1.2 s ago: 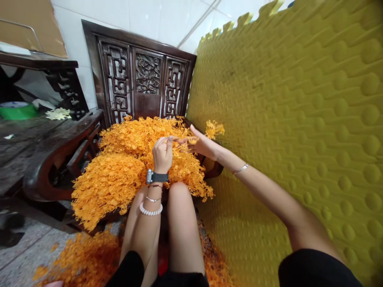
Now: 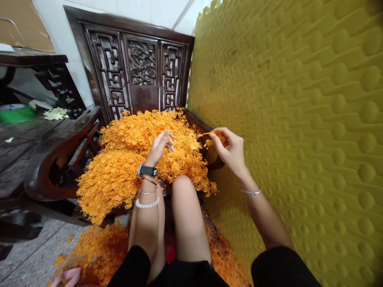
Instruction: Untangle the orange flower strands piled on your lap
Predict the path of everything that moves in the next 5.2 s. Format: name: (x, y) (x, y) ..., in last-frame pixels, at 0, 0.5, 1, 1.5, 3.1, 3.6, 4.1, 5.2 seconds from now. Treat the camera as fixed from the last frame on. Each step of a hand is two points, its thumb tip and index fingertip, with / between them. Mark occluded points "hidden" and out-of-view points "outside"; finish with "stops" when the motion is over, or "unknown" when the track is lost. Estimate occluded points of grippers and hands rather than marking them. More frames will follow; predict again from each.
left hand: (169, 133)/(175, 139) (176, 138)/(180, 135) (177, 137)/(181, 134) (142, 127)/(148, 125) unknown
right hand: (212, 136)/(210, 134) (192, 159)/(189, 153) (178, 156)/(178, 148) (182, 161)/(190, 148) (157, 167)/(159, 156) (168, 173)/(168, 152) (180, 140)/(174, 138) (198, 145)/(199, 155)

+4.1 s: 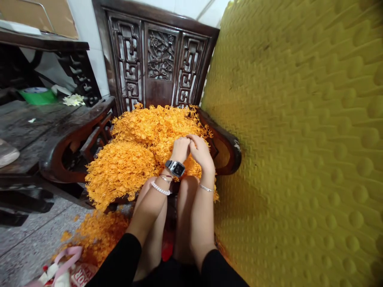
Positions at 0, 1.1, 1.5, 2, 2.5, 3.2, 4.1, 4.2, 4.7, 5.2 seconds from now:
orange flower strand: hidden (202, 151) (205, 146) (211, 121) (187, 138) (174, 130) (167, 134) (167, 135) (171, 134) (177, 137)
left hand: (189, 141)/(191, 142) (197, 142)/(200, 134) (196, 134)/(174, 116) (179, 123)/(186, 125) (188, 133)/(188, 127) (163, 121)/(173, 122) (143, 125)/(151, 135) (145, 125)/(154, 134) (167, 125)/(170, 123) (181, 133)/(180, 128)
right hand: (192, 140)/(186, 137) (210, 147)/(210, 158) (208, 143)/(200, 149) (230, 113)/(216, 119) (188, 137)/(187, 150) (200, 129)/(193, 130) (196, 126)/(192, 128) (192, 128)/(187, 130) (168, 134)/(167, 137) (182, 127)/(181, 136)

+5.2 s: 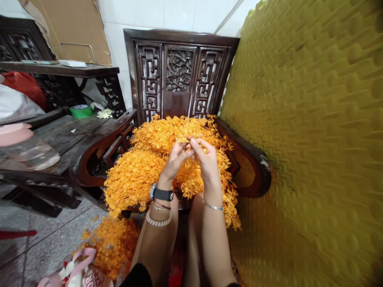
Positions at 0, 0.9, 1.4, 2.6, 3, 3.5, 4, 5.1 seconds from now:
orange flower strand: (187, 151) (188, 154) (187, 156) (188, 170) (197, 177) (197, 180) (201, 181) (193, 174)
left hand: (191, 148)/(192, 141) (188, 143)/(186, 155) (175, 141)/(181, 154) (181, 143)/(176, 161) (188, 146)/(192, 146) (197, 156)/(189, 167) (167, 139)/(171, 148) (171, 142)/(171, 153)
right hand: (192, 141)/(191, 150) (191, 140)/(189, 151) (192, 139)/(194, 153) (200, 154)/(202, 176) (214, 167)/(215, 184) (204, 157)/(209, 173) (233, 137)/(227, 158) (227, 135)/(220, 150)

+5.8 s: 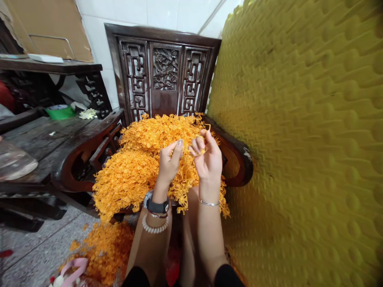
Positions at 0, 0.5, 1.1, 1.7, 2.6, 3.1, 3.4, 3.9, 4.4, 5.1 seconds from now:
orange flower strand: (185, 171) (191, 168) (196, 167) (187, 159) (176, 172) (176, 175) (178, 180) (180, 165) (186, 166) (184, 175)
left hand: (184, 142)/(181, 156) (179, 141)/(179, 155) (146, 144)/(156, 159) (198, 161)/(188, 157) (174, 142)/(175, 153) (172, 152)/(168, 171) (134, 155)/(151, 173) (175, 148)/(180, 157) (193, 159)/(196, 162) (171, 142)/(180, 158)
right hand: (208, 131)/(202, 133) (216, 130)/(211, 134) (245, 132)/(236, 131) (203, 139)/(197, 131) (179, 145)/(182, 158) (179, 148)/(190, 164) (199, 132)/(201, 153) (206, 130)/(194, 135) (214, 130)/(202, 130) (237, 142)/(230, 153)

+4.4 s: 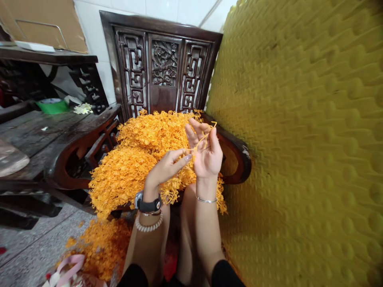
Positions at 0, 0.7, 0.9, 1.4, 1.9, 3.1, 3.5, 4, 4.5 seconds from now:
orange flower strand: (186, 163) (183, 173) (212, 181) (196, 174) (200, 171) (182, 156) (185, 161) (173, 163) (167, 170)
left hand: (193, 156)/(196, 160) (170, 139)/(179, 155) (142, 140)/(151, 146) (147, 142)/(148, 146) (199, 167)/(184, 166) (181, 139)/(180, 151) (182, 140)/(181, 148) (173, 140)/(167, 153) (159, 138)/(153, 157)
right hand: (216, 127)/(203, 127) (238, 139)/(231, 151) (271, 144)/(250, 154) (268, 136)/(253, 147) (260, 138)/(261, 144) (317, 158)/(312, 141) (188, 148)/(183, 138) (172, 151)/(172, 155) (160, 153)/(167, 163)

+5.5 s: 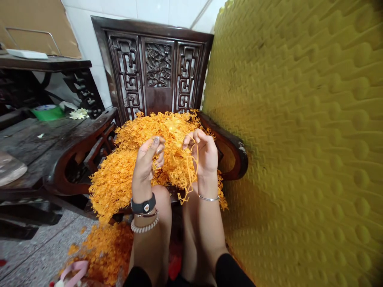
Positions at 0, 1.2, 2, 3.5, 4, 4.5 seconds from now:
orange flower strand: (183, 159) (174, 151) (197, 140) (177, 160) (183, 165) (185, 164)
left hand: (160, 140)/(163, 144) (171, 143)/(167, 156) (162, 146)/(168, 157) (165, 137)/(170, 150) (156, 136)/(159, 149) (177, 139)/(183, 146)
right hand: (199, 133)/(197, 142) (177, 139)/(189, 154) (203, 140)/(208, 159) (183, 132)/(185, 148) (197, 129)/(200, 146) (184, 137)/(189, 146)

